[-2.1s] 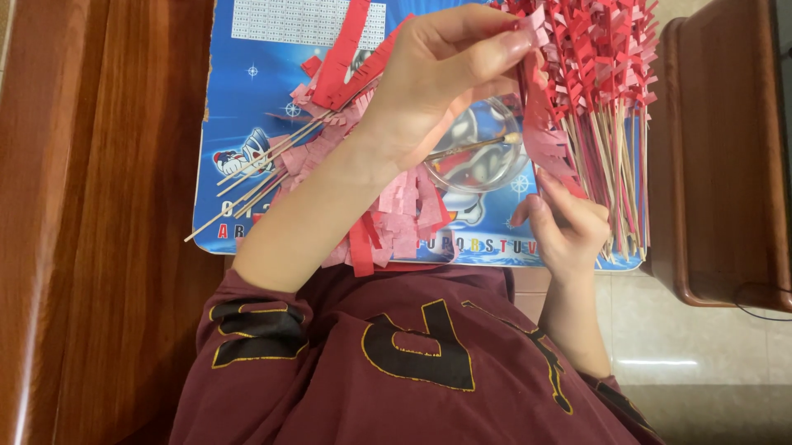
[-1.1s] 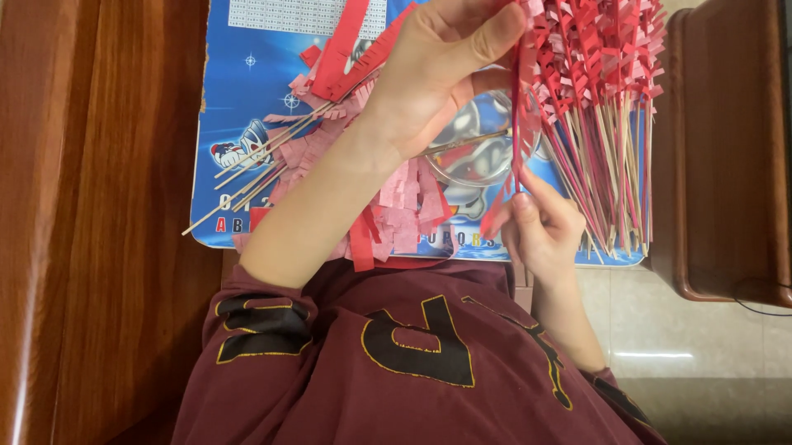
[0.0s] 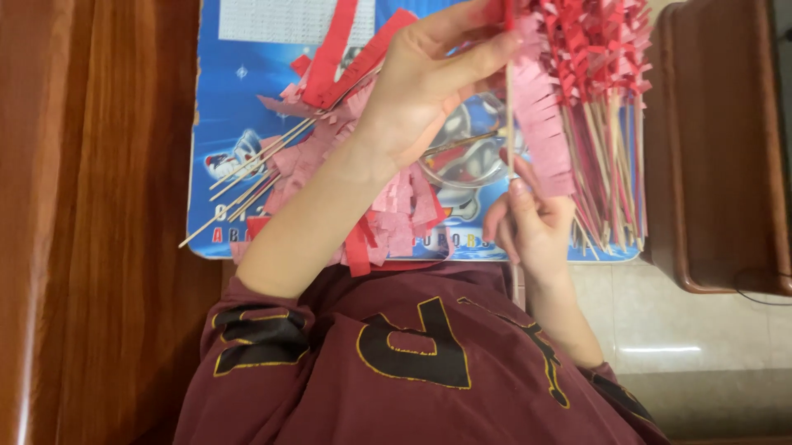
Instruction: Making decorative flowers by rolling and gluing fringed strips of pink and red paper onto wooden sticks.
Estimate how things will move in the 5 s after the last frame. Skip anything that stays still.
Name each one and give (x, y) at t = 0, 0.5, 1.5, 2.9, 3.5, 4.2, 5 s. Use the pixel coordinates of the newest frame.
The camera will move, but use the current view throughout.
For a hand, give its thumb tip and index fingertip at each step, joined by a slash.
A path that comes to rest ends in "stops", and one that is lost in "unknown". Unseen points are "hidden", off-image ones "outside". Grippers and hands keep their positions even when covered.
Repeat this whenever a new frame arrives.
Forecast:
wooden stick wrapped with red and pink fringed paper: (511, 117) (504, 123) (508, 133) (498, 134) (494, 135) (474, 161) (487, 128)
left hand: (498, 47)/(513, 17) (493, 44)/(509, 22) (494, 73)/(517, 55) (484, 84)/(499, 58) (483, 98)/(507, 81) (476, 146)/(496, 147) (475, 122)/(500, 114)
right hand: (519, 183)/(504, 152) (507, 189)/(487, 188) (512, 188)/(495, 160) (497, 191)/(477, 176) (495, 198)/(470, 192) (494, 225)/(459, 235) (504, 201)/(475, 216)

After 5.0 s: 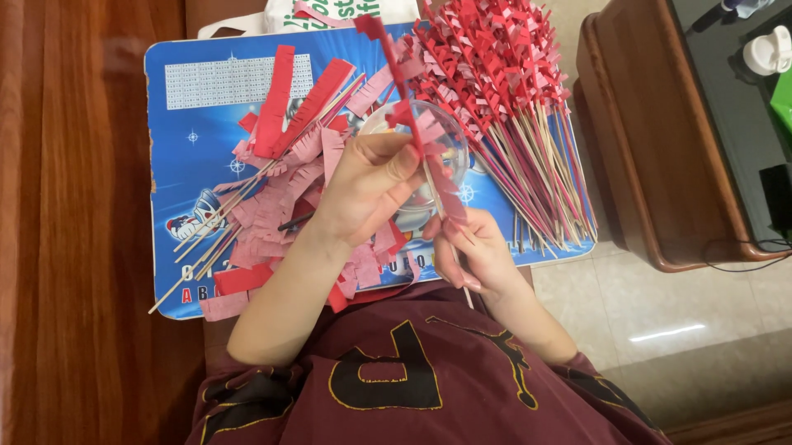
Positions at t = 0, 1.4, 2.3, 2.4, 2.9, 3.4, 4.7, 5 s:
wooden stick wrapped with red and pink fringed paper: (422, 157) (434, 156) (435, 152) (432, 152) (360, 138) (363, 140) (383, 138) (390, 136)
left hand: (405, 155)/(427, 144) (416, 148)/(440, 139) (427, 159)/(441, 149) (422, 160)/(434, 150) (345, 132)/(349, 123) (346, 131)/(350, 123) (365, 134)/(372, 122) (369, 133)/(379, 116)
right hand: (454, 219)/(431, 237) (462, 203)/(437, 218) (462, 186)/(432, 197) (456, 186)/(429, 194) (442, 161)/(413, 119) (451, 152)/(426, 109) (438, 194)/(423, 165) (425, 189)/(418, 169)

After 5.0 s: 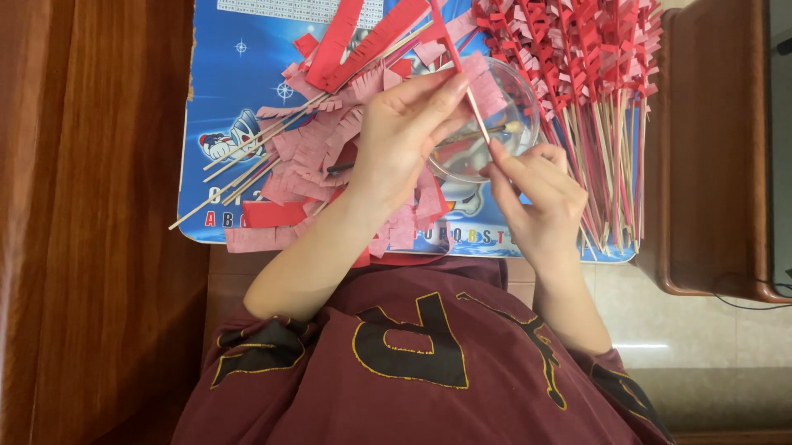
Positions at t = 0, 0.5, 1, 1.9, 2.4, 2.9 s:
wooden stick wrapped with red and pink fringed paper: (470, 99) (499, 113) (502, 123) (510, 130) (507, 135) (496, 131)
left hand: (449, 90)/(463, 73) (488, 125)/(503, 98) (496, 137)/(515, 120) (509, 154)/(515, 140) (513, 159)/(500, 152) (512, 160)/(490, 149)
right hand: (492, 165)/(494, 142) (511, 166)/(507, 140) (524, 166)/(504, 147) (589, 158)/(549, 124) (592, 163)/(546, 132) (582, 172)/(554, 152)

